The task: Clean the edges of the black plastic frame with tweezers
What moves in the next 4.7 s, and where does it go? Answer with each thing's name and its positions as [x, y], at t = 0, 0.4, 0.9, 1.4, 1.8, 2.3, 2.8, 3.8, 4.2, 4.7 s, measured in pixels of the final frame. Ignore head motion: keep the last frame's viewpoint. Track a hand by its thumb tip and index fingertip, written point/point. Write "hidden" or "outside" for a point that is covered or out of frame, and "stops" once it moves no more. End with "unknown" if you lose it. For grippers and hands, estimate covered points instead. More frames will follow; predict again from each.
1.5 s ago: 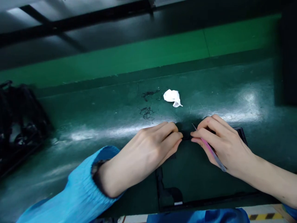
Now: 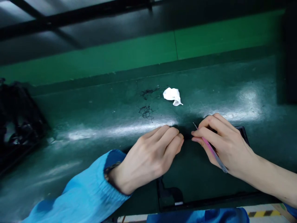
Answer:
pink and silver tweezers: [211, 149] [210, 148] [210, 148] [232, 136] [219, 136] [216, 135] [217, 134] [216, 135] [218, 133] [216, 135]
black rectangular plastic frame: [203, 168] [203, 169] [203, 168] [211, 167] [213, 168] [215, 166] stops
left hand: [181, 141]/[181, 141] [178, 138]/[178, 142] [174, 136]/[178, 140] [183, 140]/[185, 138] stops
right hand: [198, 136]/[195, 140] [198, 135]/[195, 140] [198, 136]/[196, 142] [206, 134]/[195, 134] [198, 137]/[195, 138] [197, 137]/[193, 140] stops

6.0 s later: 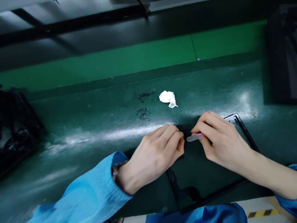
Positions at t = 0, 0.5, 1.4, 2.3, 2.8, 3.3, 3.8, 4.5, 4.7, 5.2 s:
left hand: [181, 139]/[180, 144] [176, 134]/[179, 138] [176, 133]/[177, 139] [181, 134]/[182, 140] [178, 132]/[179, 139] [183, 142]/[185, 143] [181, 134]/[184, 139] [182, 134]/[184, 140] [181, 135]/[184, 141] [177, 133]/[180, 136]

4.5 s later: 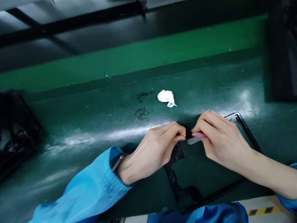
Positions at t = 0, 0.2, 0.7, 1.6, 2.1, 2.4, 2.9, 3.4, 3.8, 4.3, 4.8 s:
left hand: [181, 134]/[183, 140] [180, 134]/[183, 140] [177, 132]/[180, 136] [181, 137]/[183, 140] [179, 135]/[182, 138] [182, 135]/[184, 138] [177, 135]/[181, 138] [177, 135]/[179, 140] [178, 138]/[180, 139] [177, 134]/[179, 137] [176, 137]/[181, 133]

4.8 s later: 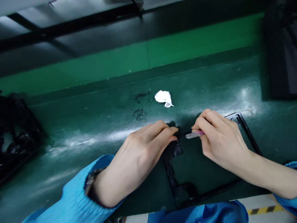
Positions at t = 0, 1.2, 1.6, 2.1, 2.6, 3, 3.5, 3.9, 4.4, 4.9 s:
left hand: [173, 137]/[178, 132] [178, 134]/[179, 140] [177, 136]/[184, 135] [178, 133]/[180, 137] [174, 136]/[177, 144] [175, 134]/[183, 134] [180, 135]/[181, 135] [176, 134]/[178, 139] [172, 134]/[176, 140] [177, 131]/[180, 138]
right hand: [209, 129]/[198, 132] [208, 128]/[198, 132] [207, 127]/[198, 132] stops

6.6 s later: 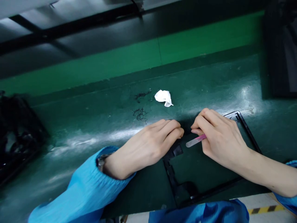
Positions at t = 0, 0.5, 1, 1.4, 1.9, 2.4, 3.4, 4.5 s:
left hand: [177, 137]/[181, 137] [175, 134]/[183, 133] [177, 134]/[179, 138] [176, 133]/[180, 135] [178, 135]/[181, 136] [168, 134]/[177, 141] [180, 135]/[182, 133] unknown

